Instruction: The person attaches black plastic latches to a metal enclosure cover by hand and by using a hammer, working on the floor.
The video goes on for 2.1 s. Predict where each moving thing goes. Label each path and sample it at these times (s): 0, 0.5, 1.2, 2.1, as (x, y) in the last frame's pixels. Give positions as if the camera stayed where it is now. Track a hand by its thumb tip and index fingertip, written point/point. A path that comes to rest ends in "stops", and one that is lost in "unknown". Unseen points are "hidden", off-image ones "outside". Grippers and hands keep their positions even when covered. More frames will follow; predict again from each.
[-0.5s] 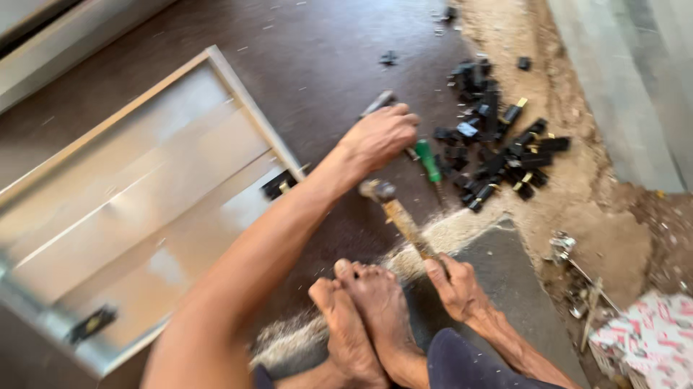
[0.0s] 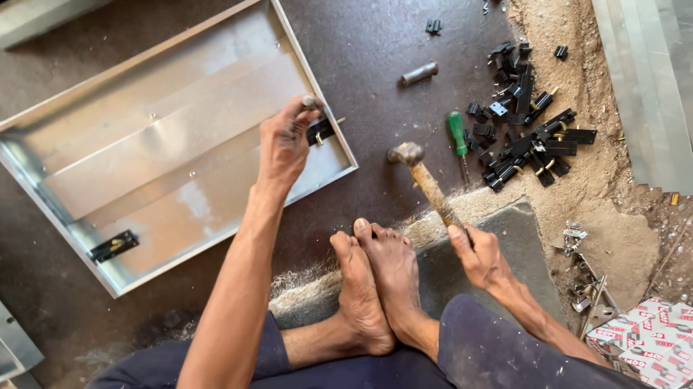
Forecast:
hammer with wooden handle: (429, 188) (541, 129) (385, 155) (437, 175)
steel punch: (306, 106) (324, 118) hidden (319, 111)
left hand: (313, 109)/(318, 98) (322, 124)/(327, 109) (321, 127)/(327, 116) (326, 116)/(329, 95)
right hand: (455, 230)/(461, 250) (480, 197)/(468, 204) (426, 195)/(448, 211) (465, 218)/(469, 243)

